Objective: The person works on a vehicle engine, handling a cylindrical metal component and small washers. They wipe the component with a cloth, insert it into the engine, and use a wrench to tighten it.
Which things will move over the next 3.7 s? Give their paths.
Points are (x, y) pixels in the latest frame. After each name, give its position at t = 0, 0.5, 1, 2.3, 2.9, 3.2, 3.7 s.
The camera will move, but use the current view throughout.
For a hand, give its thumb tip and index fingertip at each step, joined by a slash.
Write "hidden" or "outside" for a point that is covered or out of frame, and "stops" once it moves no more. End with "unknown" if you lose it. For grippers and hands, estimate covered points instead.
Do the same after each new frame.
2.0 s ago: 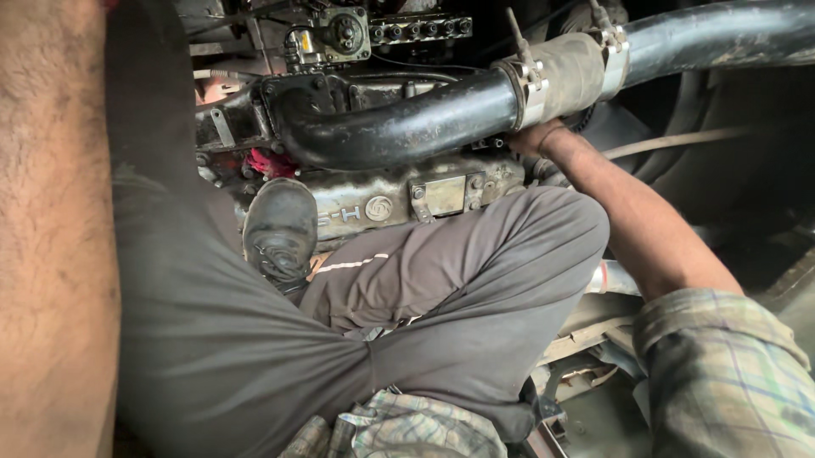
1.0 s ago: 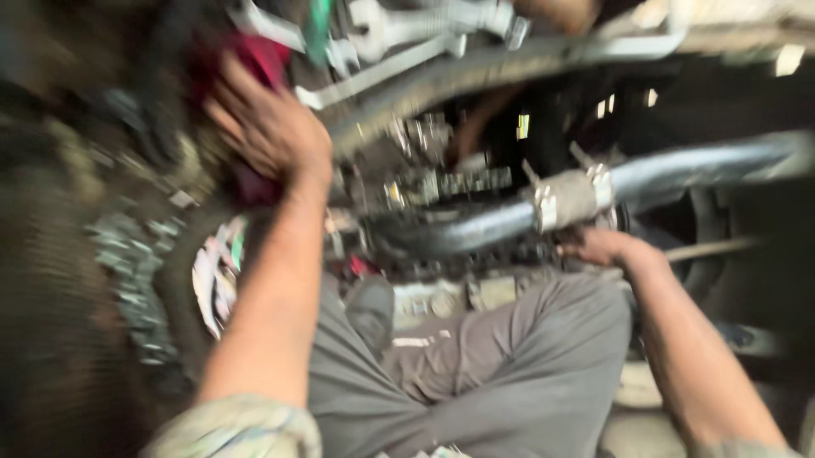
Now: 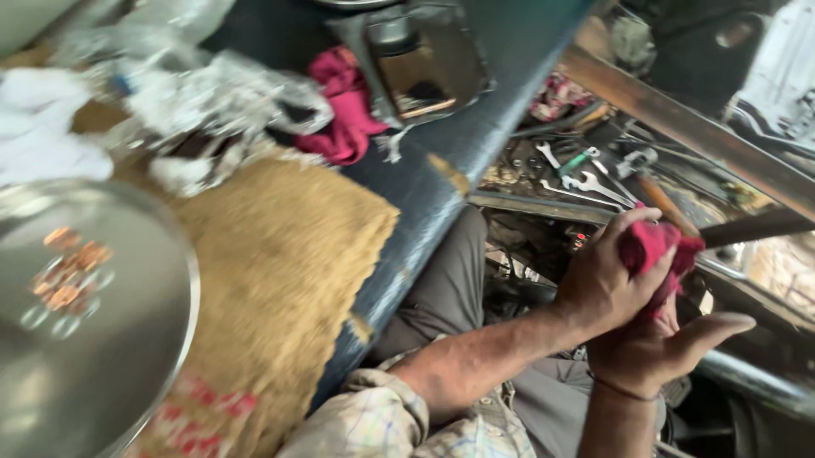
red cloth rag: (656, 254) (598, 194) (386, 68) (441, 101) (568, 146) (421, 53) hidden
cylindrical metal fuel injector: hidden hidden hidden (344, 156) (610, 144) (637, 209) (571, 210)
left hand: (671, 255)/(649, 219) (622, 190)/(613, 194) (409, 66)/(412, 71) (460, 133)/(407, 134) (579, 142)/(584, 111) (452, 50)/(362, 10) (538, 171)/(514, 164)
right hand: (733, 329)/(659, 239) (539, 245)/(587, 204) (283, 203)/(290, 185) (395, 244)/(388, 177) (586, 243)/(621, 189) (613, 292)/(637, 235) (566, 275)/(583, 239)

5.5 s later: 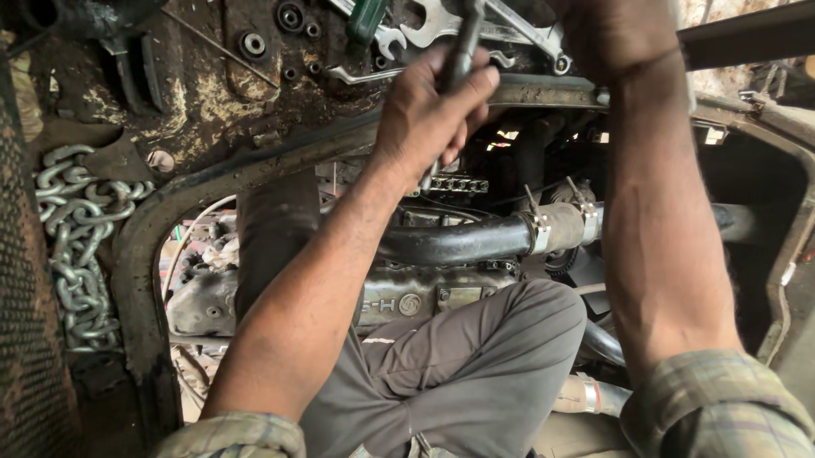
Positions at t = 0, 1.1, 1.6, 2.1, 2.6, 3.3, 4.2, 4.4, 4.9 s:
cylindrical metal fuel injector: (460, 66) (460, 40) (475, 38) (501, 46) (551, 98) (552, 129) (541, 157) (540, 161) (535, 100)
small dark sealing ring: hidden hidden hidden hidden (592, 80) (590, 124) hidden hidden hidden
left hand: (492, 76)/(485, 68) (489, 41)/(480, 45) (491, 59)/(482, 58) (511, 79)/(495, 68) (544, 136)/(548, 96) (543, 164)/(529, 141) (525, 188)/(534, 131) (528, 191)/(562, 73) (531, 70)/(570, 65)
right hand: outside (505, 42)/(514, 5) unknown

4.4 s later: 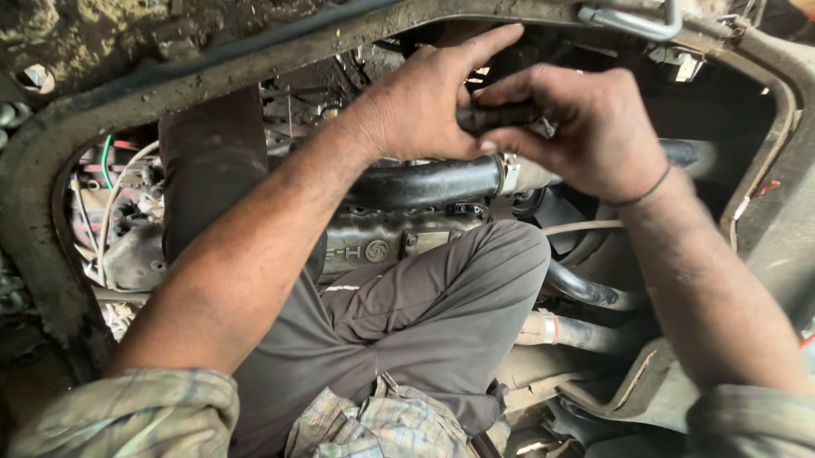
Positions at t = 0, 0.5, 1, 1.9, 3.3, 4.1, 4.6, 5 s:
cylindrical metal fuel injector: (499, 117) (488, 48) (485, 74) (470, 80) (447, 90) (487, 167) (431, 399) (415, 344)
left hand: (491, 151)/(517, 18) (479, 12)/(524, 6) (466, 32)/(506, 38) (477, 44)/(508, 37) (488, 16)/(469, 70) (469, 191)/(468, 209) (456, 420)/(449, 376) (413, 358)/(415, 325)
right hand: (491, 136)/(498, 80) (523, 91)/(522, 79) (468, 133)/(484, 106) (467, 123)/(490, 91) (476, 120)/(435, 132) (481, 233)/(496, 195) (446, 431)/(502, 404) (411, 372)/(441, 344)

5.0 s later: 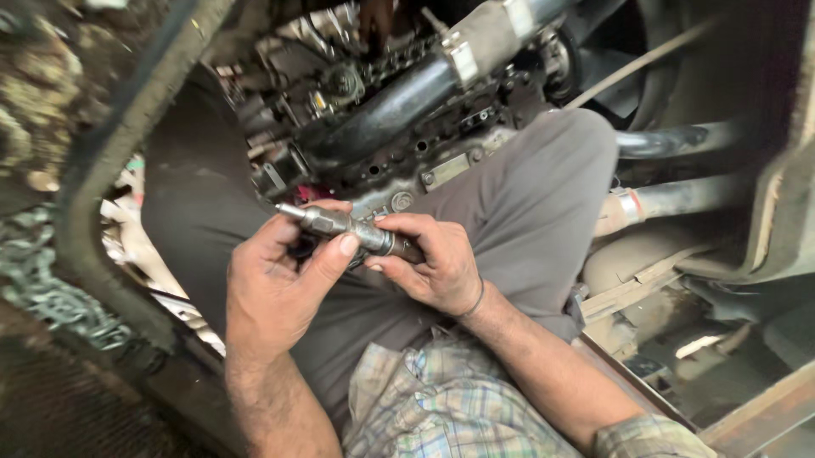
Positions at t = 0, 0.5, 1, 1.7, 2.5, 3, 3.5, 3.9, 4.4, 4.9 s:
cylindrical metal fuel injector: (350, 232) (346, 207) (331, 189) (366, 132) (365, 135) (366, 135) (372, 141) (368, 148) (365, 148) (293, 142)
small dark sealing ring: hidden (271, 200) (233, 248) (271, 170) outside hidden hidden hidden hidden hidden
left hand: (345, 244)/(339, 213) (290, 199)/(282, 178) (252, 239)/(257, 223) (264, 164)/(262, 134) outside unknown
right hand: (369, 263)/(383, 221) (370, 222)/(367, 185) (365, 201)/(359, 164) (384, 165)/(383, 137) (386, 167)/(384, 140) (387, 168)/(385, 142) (389, 166)/(389, 139) (396, 177)/(394, 147) (392, 180)/(393, 144) (469, 86)/(449, 81)

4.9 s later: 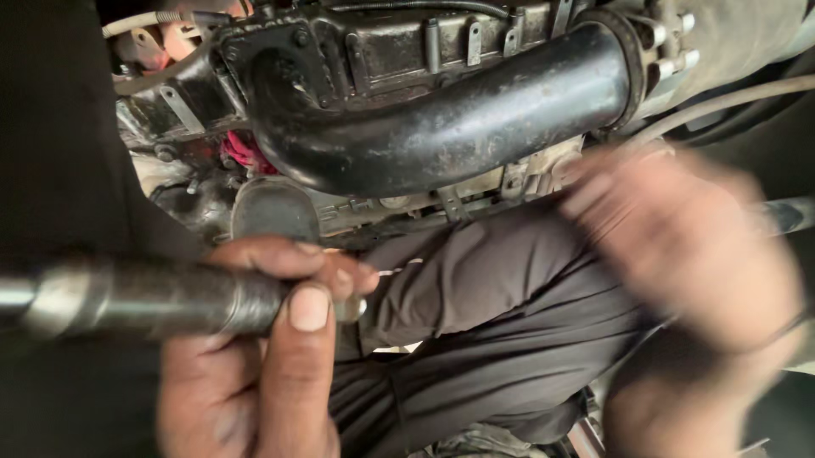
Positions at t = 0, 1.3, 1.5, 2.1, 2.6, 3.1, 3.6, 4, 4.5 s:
cylindrical metal fuel injector: (178, 299) (139, 209) (159, 197) (206, 173) (371, 304) (489, 337) (615, 453) (549, 391) outside
left hand: (304, 289)/(290, 257) (259, 222)/(257, 139) (248, 259)/(232, 218) (302, 179)/(285, 150) (420, 228)/(442, 209) (493, 407)/(583, 338) outside outside/(612, 365) outside
right hand: (613, 206)/(578, 166) (595, 153)/(590, 134) (594, 155)/(591, 133) (589, 149)/(589, 124) (689, 180)/(694, 150) (486, 431)/(503, 334) outside/(534, 427) outside/(582, 400) outside/(619, 423)

